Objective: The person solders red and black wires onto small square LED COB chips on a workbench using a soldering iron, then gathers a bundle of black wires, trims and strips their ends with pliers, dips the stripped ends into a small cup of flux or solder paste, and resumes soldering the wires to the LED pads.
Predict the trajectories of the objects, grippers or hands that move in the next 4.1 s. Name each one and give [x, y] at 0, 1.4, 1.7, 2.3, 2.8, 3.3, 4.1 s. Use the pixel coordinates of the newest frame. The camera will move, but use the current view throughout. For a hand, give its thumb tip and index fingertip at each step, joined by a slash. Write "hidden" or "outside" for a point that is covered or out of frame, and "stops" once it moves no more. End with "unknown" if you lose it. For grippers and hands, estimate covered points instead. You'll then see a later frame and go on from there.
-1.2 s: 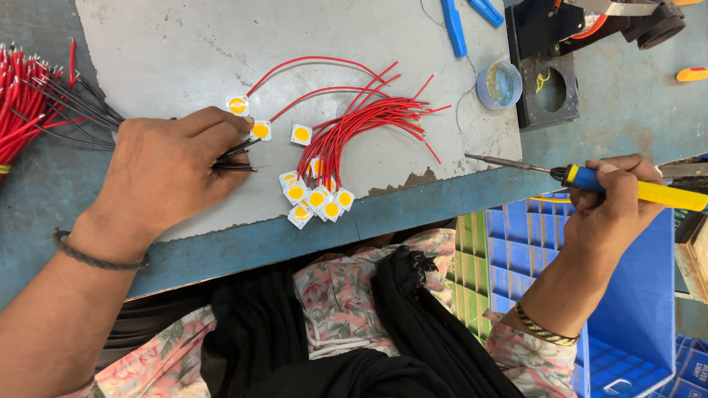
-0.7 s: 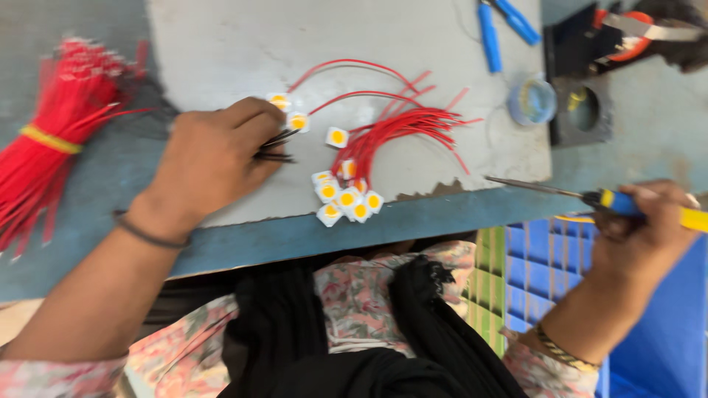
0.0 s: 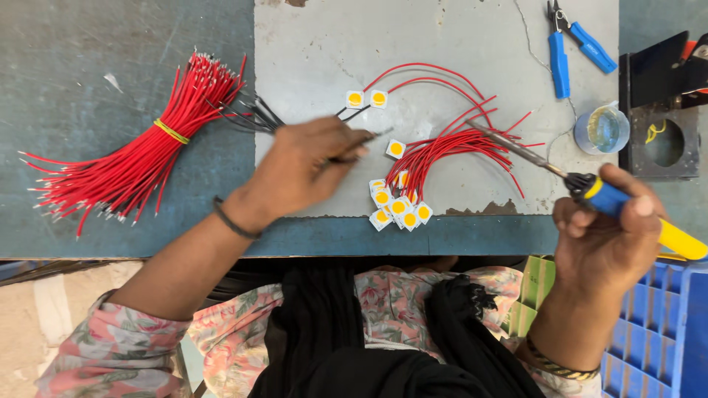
yellow and blue soldering iron: [603, 196] [545, 203] [503, 197] [479, 188] [480, 191] [473, 191] [521, 157]
bunch of black wires: [345, 149] [346, 162] stops
square LED chip with red wire: [395, 149] [376, 153] [377, 154] [376, 154] [376, 155] [375, 156] [371, 158]
left hand: [353, 153]/[366, 132] [352, 172]/[365, 146] [353, 174]/[366, 147] [351, 168]/[364, 148] [349, 169]/[362, 150] [349, 173]/[363, 149] [344, 173]/[358, 150]
right hand: [648, 212]/[611, 195] [571, 201]/[552, 199] [520, 188]/[514, 182] [491, 179]/[489, 175] [492, 182]/[490, 176] [488, 184]/[487, 175] [513, 183]/[530, 148]

